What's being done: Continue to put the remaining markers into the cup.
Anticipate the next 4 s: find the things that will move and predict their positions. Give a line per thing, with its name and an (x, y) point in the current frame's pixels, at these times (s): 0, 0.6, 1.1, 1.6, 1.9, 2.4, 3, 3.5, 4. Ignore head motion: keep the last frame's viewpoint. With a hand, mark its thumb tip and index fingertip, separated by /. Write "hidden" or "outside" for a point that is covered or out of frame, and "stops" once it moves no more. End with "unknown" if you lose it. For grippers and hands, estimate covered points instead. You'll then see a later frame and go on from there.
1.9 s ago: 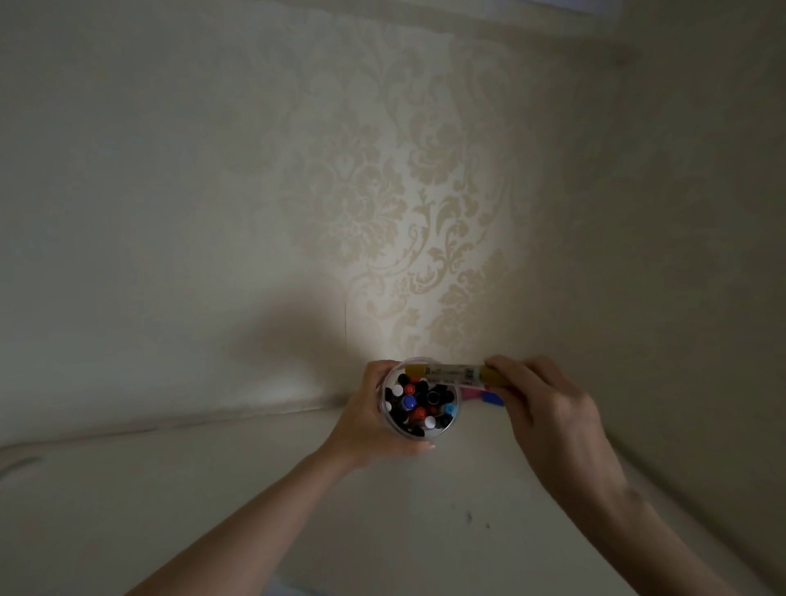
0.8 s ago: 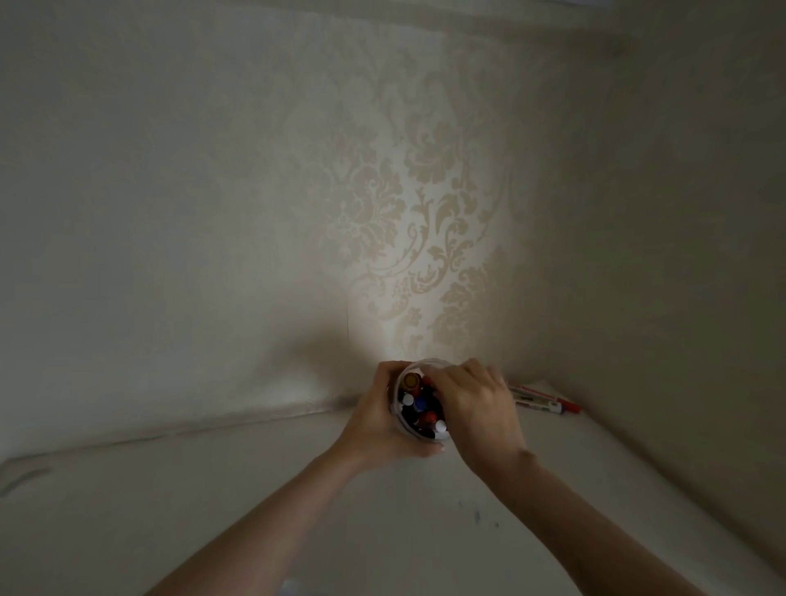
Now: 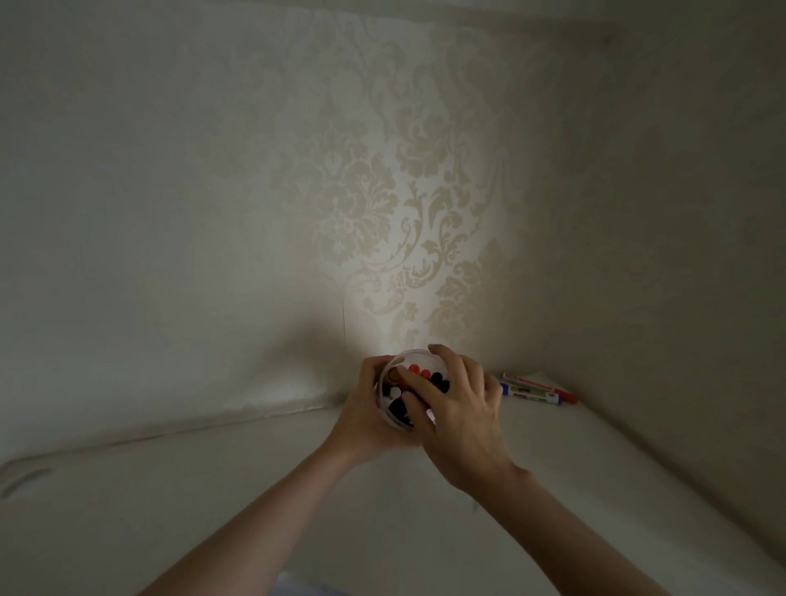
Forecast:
clear plastic cup of markers: (410, 390) (415, 398) (415, 394) (416, 400) (424, 400) (422, 408) (414, 390) (415, 400) (417, 414)
yellow-capped marker: (395, 376) (388, 383) (394, 376) (392, 384) (400, 384) (403, 391) (387, 377) (390, 385) (390, 400)
blue-capped white marker: (528, 394) (528, 394) (522, 385) (536, 365) (505, 384) (452, 385) (443, 351) (444, 361) (424, 388)
left hand: (435, 433)/(401, 364) (426, 444)/(399, 364) (420, 443)/(403, 357) (427, 447)/(406, 359) (436, 445)/(416, 360) (438, 451)/(418, 364) (427, 430)/(403, 355) (426, 443)/(405, 364) (431, 461)/(405, 374)
right hand: (409, 394)/(404, 375) (486, 397)/(487, 373) (536, 406)/(540, 382) (541, 395)/(550, 378) (490, 400)/(490, 380) (443, 386)/(445, 381) (552, 419)/(563, 392) (543, 411)/(546, 407) (496, 404)/(502, 390)

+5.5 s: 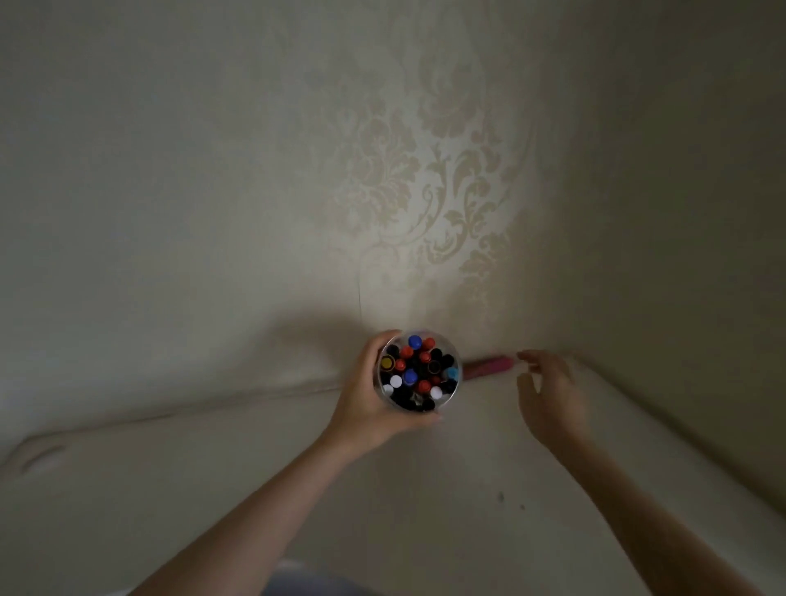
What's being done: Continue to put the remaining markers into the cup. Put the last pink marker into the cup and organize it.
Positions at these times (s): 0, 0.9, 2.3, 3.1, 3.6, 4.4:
clear plastic cup of markers: (419, 372) (429, 395) (427, 395) (421, 385) (431, 390) (426, 386)
yellow-capped marker: (387, 362) (397, 380) (400, 381) (388, 378) (397, 380) (396, 377)
blue-capped white marker: (415, 342) (428, 360) (430, 370) (417, 359) (427, 360) (426, 357)
red-capped marker: (429, 343) (445, 365) hidden (433, 361) (443, 364) (443, 361)
pink marker: (486, 367) (545, 405) (448, 359) (513, 415) (476, 424) (452, 407)
left hand: (435, 417)/(405, 340) (443, 441)/(414, 354) (452, 439)/(416, 352) (442, 437)/(407, 351) (448, 441)/(413, 355) (443, 435)/(410, 354)
right hand: (529, 376)/(523, 350) (545, 417)/(555, 397) (435, 351)/(448, 340) (520, 417)/(528, 398) (480, 430)/(482, 408) (447, 408)/(450, 393)

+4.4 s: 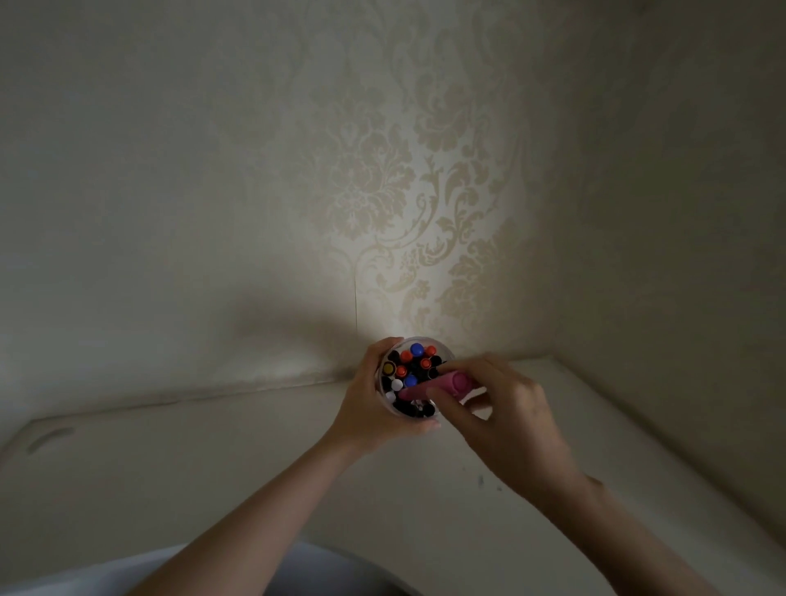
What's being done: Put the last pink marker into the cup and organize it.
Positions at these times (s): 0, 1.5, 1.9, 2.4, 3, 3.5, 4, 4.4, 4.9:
clear plastic cup of markers: (415, 376) (420, 379) (417, 377) (416, 377) (414, 382) (416, 390) (422, 389) (431, 390) (421, 386)
yellow-capped marker: (388, 367) (389, 368) (392, 368) (390, 371) (388, 378) (389, 383) (390, 383) stops
pink marker: (437, 387) (491, 472) (491, 472) (491, 472) (491, 472) (491, 472) (533, 431) (483, 378) (446, 374)
left hand: (429, 421)/(402, 347) (439, 427)/(407, 347) (438, 419)/(410, 350) (432, 424)/(410, 347) (428, 424)/(404, 348) (428, 437)/(405, 352) (436, 435)/(410, 351) (441, 433)/(423, 353) (441, 425)/(415, 348)
right hand: (432, 389)/(436, 378) (493, 458)/(503, 429) (398, 412)/(408, 399) (407, 411)/(428, 400) (420, 381)/(427, 358) (444, 379)/(429, 372) (535, 455)/(538, 452) (481, 394)/(498, 398) (434, 375)/(452, 382)

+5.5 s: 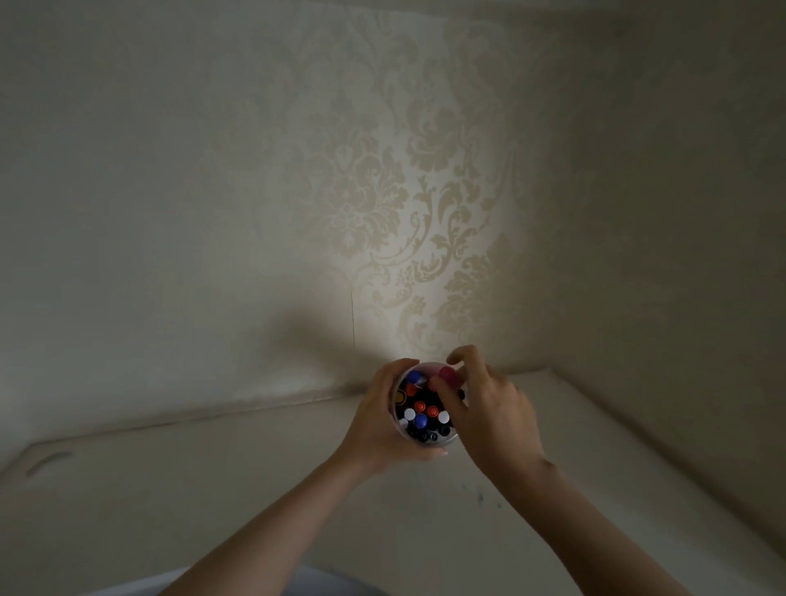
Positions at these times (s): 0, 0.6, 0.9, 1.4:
clear plastic cup of markers: (427, 404) (421, 392) (481, 439) (484, 437)
yellow-capped marker: (399, 398) (393, 368) hidden hidden
blue-capped white marker: (414, 379) (406, 359) (468, 383) (467, 382)
red-capped marker: (432, 365) (432, 359) (495, 385) (495, 384)
pink marker: (446, 379) (419, 354) (486, 381) (484, 380)
left hand: (445, 448)/(419, 365) (450, 411)/(415, 343) (506, 415)/(466, 359) (483, 463)/(454, 403)
right hand: (438, 371)/(449, 366) (489, 391)/(491, 367) (488, 488)/(509, 421) (492, 482)/(510, 421)

